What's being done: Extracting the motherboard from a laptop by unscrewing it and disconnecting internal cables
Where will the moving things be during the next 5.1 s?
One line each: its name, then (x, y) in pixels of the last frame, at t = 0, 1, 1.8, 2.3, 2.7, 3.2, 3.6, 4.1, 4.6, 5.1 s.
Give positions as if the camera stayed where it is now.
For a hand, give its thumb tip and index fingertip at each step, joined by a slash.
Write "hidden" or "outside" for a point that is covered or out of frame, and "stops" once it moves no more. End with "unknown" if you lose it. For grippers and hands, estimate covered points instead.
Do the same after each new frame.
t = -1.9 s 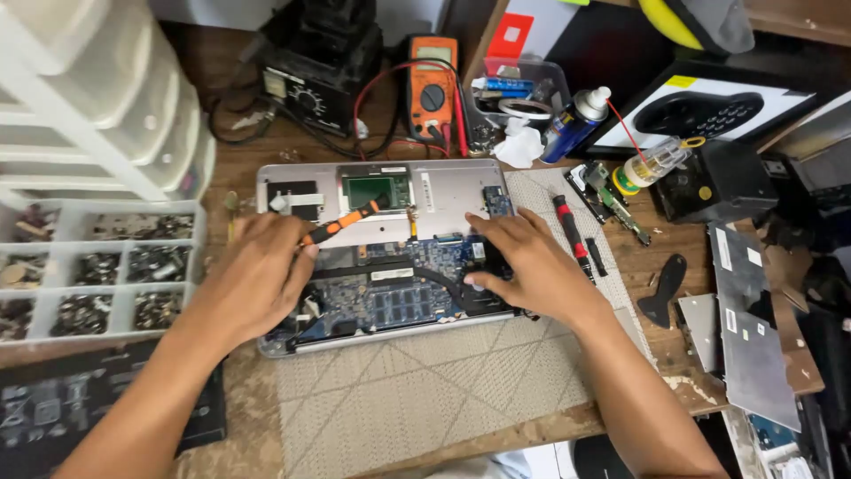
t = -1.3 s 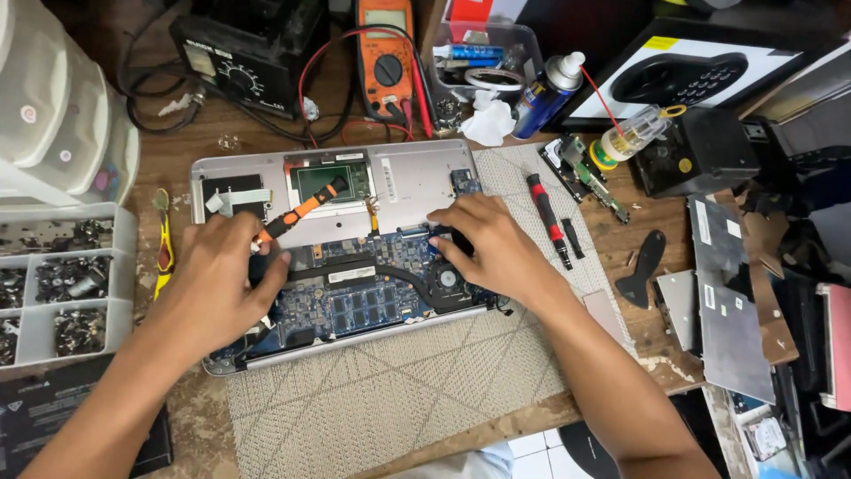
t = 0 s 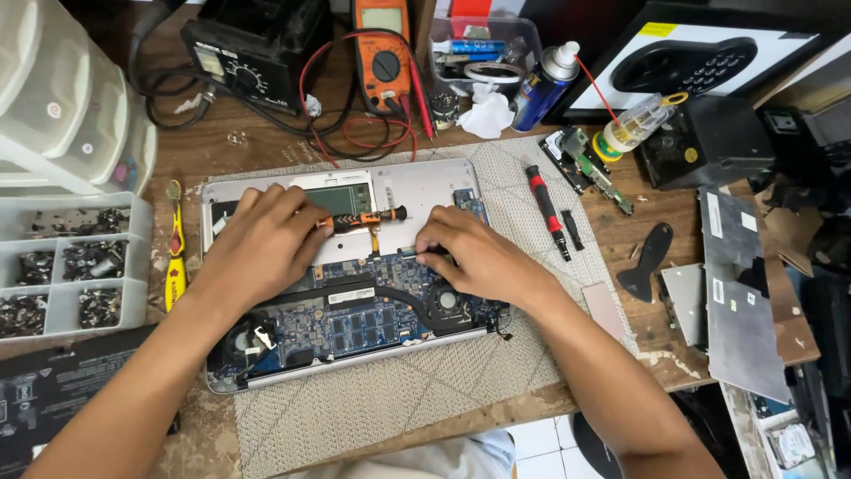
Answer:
left hand: (327, 229)/(321, 224) (392, 260)/(395, 256) (393, 264)/(396, 260) (388, 264)/(400, 262) (381, 265)/(401, 254) (385, 264)/(398, 260) (389, 320)/(358, 249) (382, 369)/(347, 265) (384, 370)/(344, 258) (364, 362)/(344, 260)
right hand: (428, 264)/(427, 261) (421, 261)/(420, 257) (425, 247)/(418, 249) (427, 244)/(419, 241) (426, 248)/(417, 243) (424, 240)/(418, 236) (484, 206)/(458, 203) (486, 202)/(460, 192) (455, 206)/(454, 191) (415, 290)/(406, 257)

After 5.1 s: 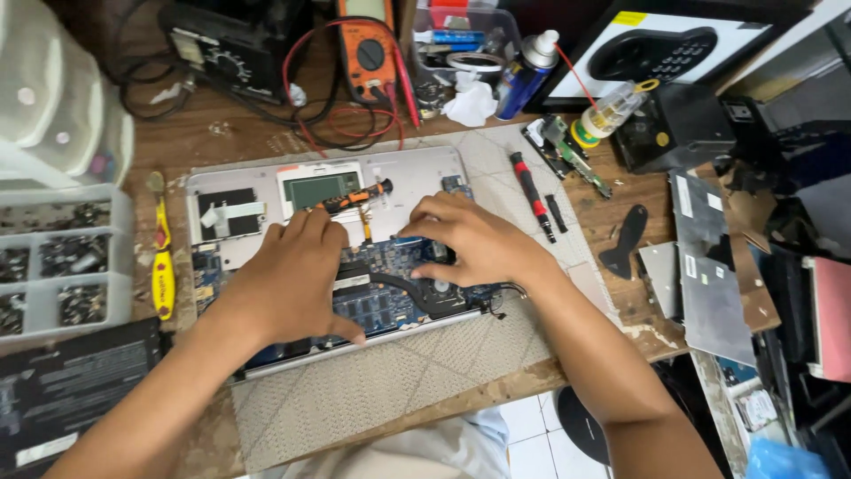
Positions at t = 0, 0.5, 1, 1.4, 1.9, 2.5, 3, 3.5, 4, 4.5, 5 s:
orange and black screwdriver: (350, 201) (350, 201) (350, 201) (350, 201) (350, 201) (350, 201) (355, 194) (395, 201) (415, 239) (337, 236) (329, 230)
left hand: (363, 347)/(337, 248) (333, 321)/(332, 259) (328, 310)/(334, 251) (269, 233)/(280, 229) (270, 226)/(262, 215) (286, 208)/(282, 207) (294, 193)/(295, 204) (313, 206)/(323, 219) (311, 227)/(314, 238) (312, 227)/(314, 233) (318, 226)/(316, 217)
right hand: (410, 274)/(400, 241) (407, 274)/(394, 240) (404, 264)/(392, 231) (402, 257)/(390, 225) (405, 258)/(394, 225) (405, 258)/(397, 227) (405, 258)/(395, 224) (411, 232)/(422, 171) (384, 254)/(374, 248) (325, 249)/(336, 190) (333, 244)/(316, 234)

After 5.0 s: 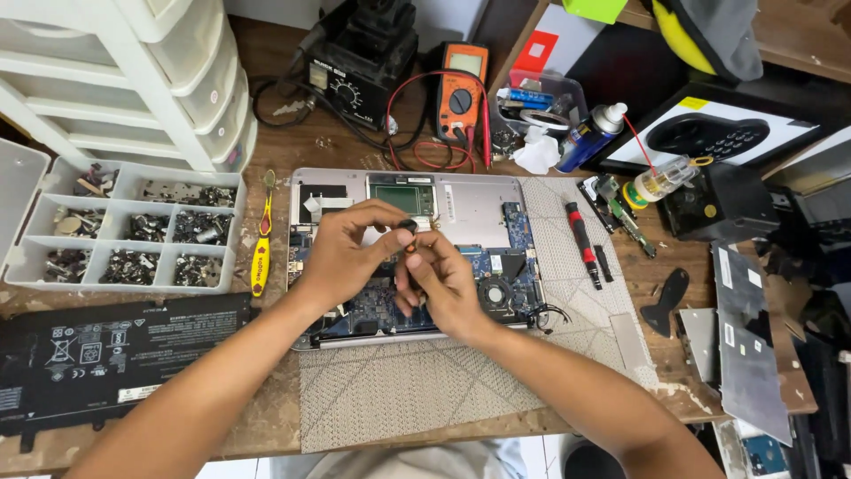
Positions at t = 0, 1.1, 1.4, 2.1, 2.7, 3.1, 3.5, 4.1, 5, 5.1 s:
orange and black screwdriver: (410, 243) (391, 236) (386, 238) (399, 260) (398, 256) stops
left hand: (413, 237)/(410, 229) (383, 198)/(388, 206) (378, 194)/(380, 203) (405, 238)/(418, 227) (403, 236)/(417, 226) (405, 240)/(418, 232) (405, 244)/(410, 253) (415, 252)/(412, 268) (417, 263)/(417, 246) (412, 253)/(418, 246)
right hand: (416, 255)/(401, 244) (410, 251)/(373, 272) (404, 259)/(373, 276) (387, 281)/(381, 268) (384, 275)/(388, 272) (381, 279)/(392, 275) (380, 277)/(390, 268) (380, 290)/(378, 266) (393, 278)/(381, 275) (395, 269)/(374, 273)

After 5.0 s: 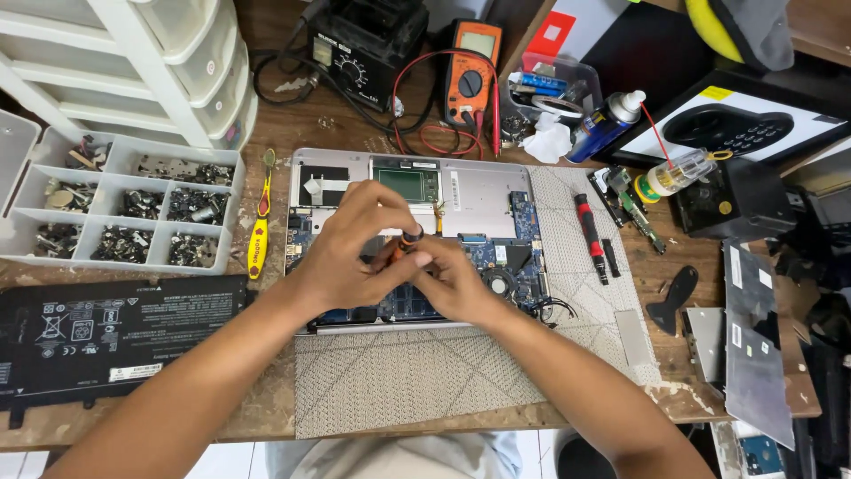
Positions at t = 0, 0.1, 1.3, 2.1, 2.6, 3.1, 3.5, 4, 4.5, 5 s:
left hand: (420, 251)/(421, 234) (414, 241)/(421, 234) (410, 235)/(418, 226) (425, 256)/(414, 230) (427, 253)/(413, 229) (430, 265)/(410, 235) (424, 249)/(421, 238) (425, 252)/(418, 240) (427, 255)/(417, 240) (414, 241)/(425, 232)
right hand: (395, 266)/(382, 262) (396, 257)/(374, 261) (395, 264)/(375, 242) (399, 261)/(390, 252) (406, 258)/(388, 252) (397, 271)/(389, 255) (393, 271)/(395, 250) (397, 268)/(393, 247) (396, 267)/(395, 252) (405, 261)/(384, 251)

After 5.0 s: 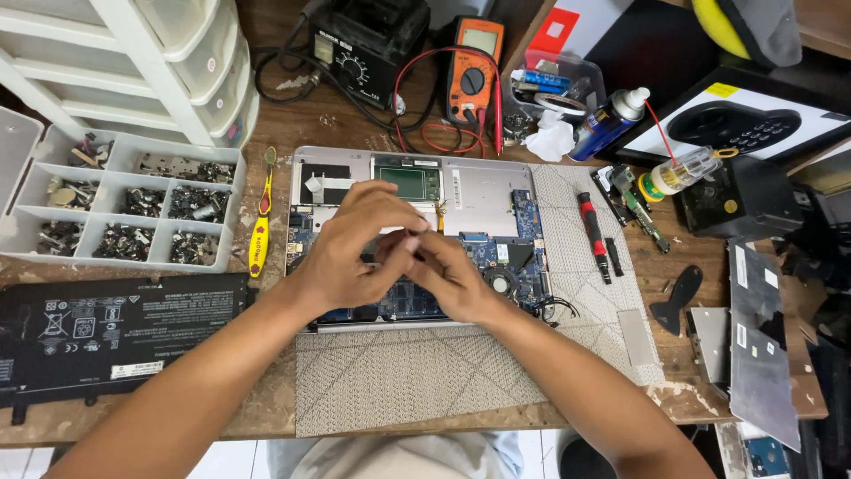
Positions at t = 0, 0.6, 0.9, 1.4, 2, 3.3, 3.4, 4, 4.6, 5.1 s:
left hand: (415, 240)/(426, 230) (419, 240)/(430, 230) (428, 262)/(414, 232) (427, 252)/(416, 229) (417, 249)/(414, 235) (397, 254)/(409, 239) (401, 256)/(412, 243) (401, 257)/(413, 243) (403, 260)/(412, 246) (391, 242)/(406, 246)
right hand: (406, 259)/(385, 249) (407, 259)/(389, 247) (408, 261)/(396, 251) (395, 266)/(394, 240) (384, 277)/(387, 248) (405, 259)/(389, 257) (392, 270)/(383, 247) (392, 268)/(385, 248) (392, 274)/(384, 246) (386, 271)/(378, 245)

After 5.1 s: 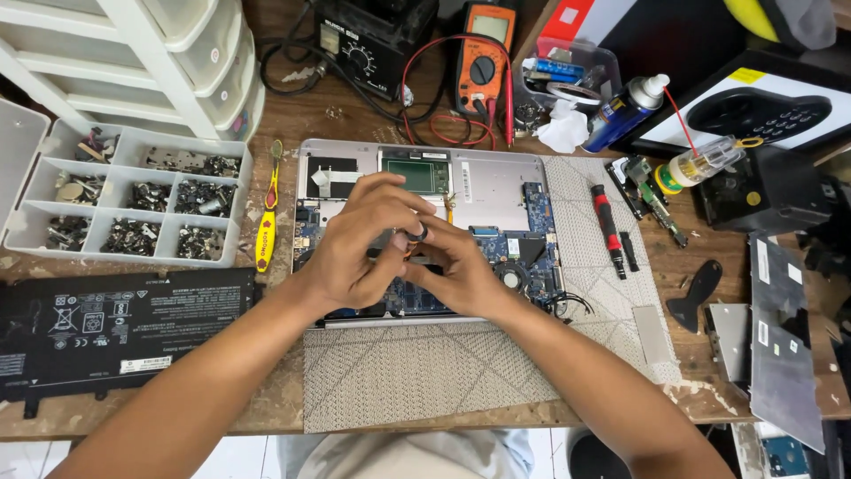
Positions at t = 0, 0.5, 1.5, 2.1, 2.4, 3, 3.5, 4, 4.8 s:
orange and black screwdriver: (414, 239) (417, 232) (423, 225) (417, 226) (412, 225) (415, 224) (413, 221) (418, 231) (419, 239)
left hand: (399, 236)/(416, 240) (413, 235)/(426, 230) (432, 229)/(434, 221) (425, 231)/(430, 214) (419, 230)/(427, 213) (416, 226)/(427, 219) (426, 223)/(423, 209) (424, 237)/(434, 226) (420, 240)/(432, 232)
right hand: (394, 266)/(386, 239) (395, 268)/(389, 238) (394, 272)/(389, 249) (414, 262)/(393, 243) (408, 264)/(393, 243) (407, 269)/(387, 238) (392, 262)/(400, 246) stops

